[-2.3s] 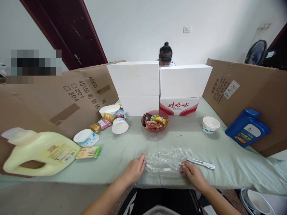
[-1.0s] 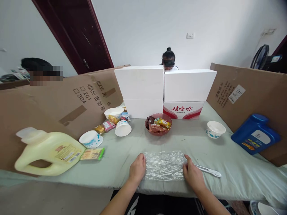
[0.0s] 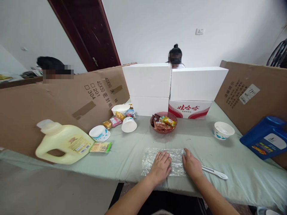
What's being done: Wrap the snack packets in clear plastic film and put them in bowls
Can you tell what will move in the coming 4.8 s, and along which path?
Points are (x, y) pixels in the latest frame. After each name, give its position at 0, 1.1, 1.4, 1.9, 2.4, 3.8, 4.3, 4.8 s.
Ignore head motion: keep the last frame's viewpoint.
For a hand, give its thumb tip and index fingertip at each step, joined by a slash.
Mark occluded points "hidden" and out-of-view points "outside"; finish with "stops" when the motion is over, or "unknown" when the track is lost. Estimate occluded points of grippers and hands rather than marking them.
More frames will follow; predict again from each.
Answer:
clear plastic film sheet: (165, 161) (169, 164) (169, 164) (169, 161) (169, 160) (171, 170) (171, 166) (170, 167)
left hand: (169, 166)/(171, 159) (147, 178)/(153, 177) (146, 172)/(150, 174) (151, 152)/(151, 153) (157, 155)/(158, 150) (183, 195)/(185, 197) (167, 156)/(166, 159) (166, 156)/(165, 158)
right hand: (185, 156)/(184, 150) (192, 182)/(186, 176) (192, 179)/(188, 179) (189, 161)/(188, 162) (181, 160)/(180, 155) (187, 177)/(178, 173) (184, 178)/(177, 177) (176, 171)/(172, 168)

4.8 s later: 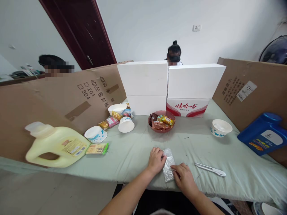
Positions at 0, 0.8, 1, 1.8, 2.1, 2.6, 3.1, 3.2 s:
clear plastic film sheet: (169, 166) (170, 166) (170, 166) (168, 161) (166, 160) stops
left hand: (165, 156)/(164, 157) (170, 166)/(172, 160) (169, 165)/(172, 163) (167, 168)/(171, 153) (161, 160)/(166, 147) (163, 162)/(167, 155) (163, 162)/(165, 154) (162, 161)/(164, 153)
right hand: (174, 170)/(170, 167) (172, 179)/(168, 177) (171, 181)/(168, 178) (167, 170)/(165, 172) (168, 153)/(167, 155) (169, 155)/(168, 154) (170, 158)/(167, 155) (168, 160)/(165, 157)

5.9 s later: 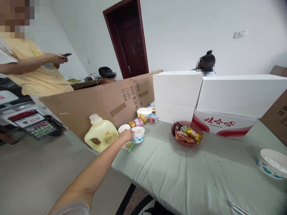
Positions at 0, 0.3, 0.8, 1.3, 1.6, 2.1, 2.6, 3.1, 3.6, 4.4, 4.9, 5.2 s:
clear plastic film wrapper: (152, 122) (152, 122) (156, 120) (172, 151) (199, 193) (193, 194) (194, 192) (193, 191) (201, 196) (197, 191) (203, 208) outside
red and white snack packet: (152, 120) (152, 120) (155, 120) (171, 155) (193, 193) (192, 188) (193, 191) (193, 190) (200, 194) (195, 191) (192, 188) (189, 187)
white utility knife: (239, 208) (239, 208) (239, 208) (239, 208) (239, 208) (239, 208) (245, 211) (225, 202) outside stops
left hand: (133, 131)/(131, 132) (146, 123)/(144, 120) (157, 122)/(155, 120) (163, 156)/(171, 153) (186, 189)/(196, 193) (184, 196)/(195, 192) (181, 188)/(191, 189) (180, 189)/(187, 193) (195, 195)/(197, 190) (184, 193)/(190, 191) (183, 205)/(189, 209) (189, 214)/(189, 213)

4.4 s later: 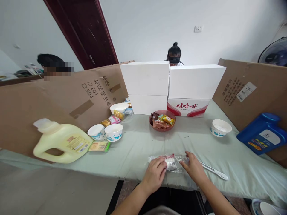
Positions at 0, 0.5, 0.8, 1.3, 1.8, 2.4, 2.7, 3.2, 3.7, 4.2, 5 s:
clear plastic film wrapper: (173, 163) (177, 173) (176, 184) (173, 177) (171, 169) (166, 167) (167, 167) (174, 162) (167, 160) (168, 163) (167, 153)
red and white snack packet: (170, 163) (168, 162) (165, 162) (168, 162) (168, 154) (169, 155) (171, 151) (160, 109) (160, 117) stops
left hand: (163, 169)/(167, 165) (163, 177)/(167, 178) (168, 182)/(168, 181) (161, 172)/(162, 165) (167, 179)/(164, 150) (156, 162)/(156, 151) (159, 174)/(160, 157) (161, 174)/(161, 158) (152, 183)/(155, 172) (150, 165)/(151, 168) (150, 145)/(151, 147)
right hand: (183, 161)/(184, 153) (188, 188)/(185, 189) (169, 169)/(166, 157) (173, 157)/(172, 147) (173, 162)/(170, 150) (172, 162)/(172, 148) (175, 157)/(172, 147) (162, 113)/(163, 109) (181, 182)/(173, 162) (193, 178)/(188, 176) (182, 146)/(181, 147)

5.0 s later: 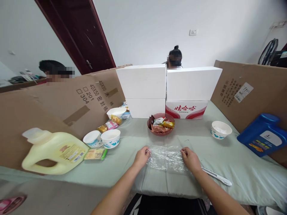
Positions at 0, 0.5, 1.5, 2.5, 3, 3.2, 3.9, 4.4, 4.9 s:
clear plastic film wrapper: (167, 159) (165, 160) (165, 163) (159, 166) (168, 166) (166, 163) (166, 159) (168, 157) (165, 159)
left hand: (149, 151)/(150, 153) (147, 152)/(149, 149) (148, 151)/(148, 150) (145, 165)/(145, 155) (141, 174)/(146, 176) (142, 166)/(145, 168) (148, 156)/(150, 154) (164, 168)/(161, 154) (187, 188)/(184, 171)
right hand: (183, 151)/(182, 151) (184, 155)/(182, 149) (183, 158)/(182, 153) (172, 169)/(171, 157) (193, 183)/(189, 183) (192, 174)/(189, 175) (183, 155)/(183, 152) (179, 160)/(179, 149) (188, 168)/(183, 160)

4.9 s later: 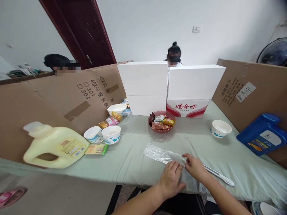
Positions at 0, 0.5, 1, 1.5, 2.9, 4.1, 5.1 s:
clear plastic film wrapper: (165, 156) (173, 175) (169, 163) (170, 166) (170, 164) (170, 164) hidden
left hand: (186, 184)/(184, 168) (175, 190)/(178, 190) (164, 163)/(163, 154) (168, 164)/(170, 160) (164, 165)/(170, 154) (168, 170)/(170, 165) (162, 163)/(167, 162)
right hand: (188, 164)/(182, 157) (191, 185)/(175, 177) (175, 176)/(174, 161) (175, 178)/(171, 172) (174, 160)/(172, 161) (172, 167)/(168, 160) (163, 177)/(166, 157)

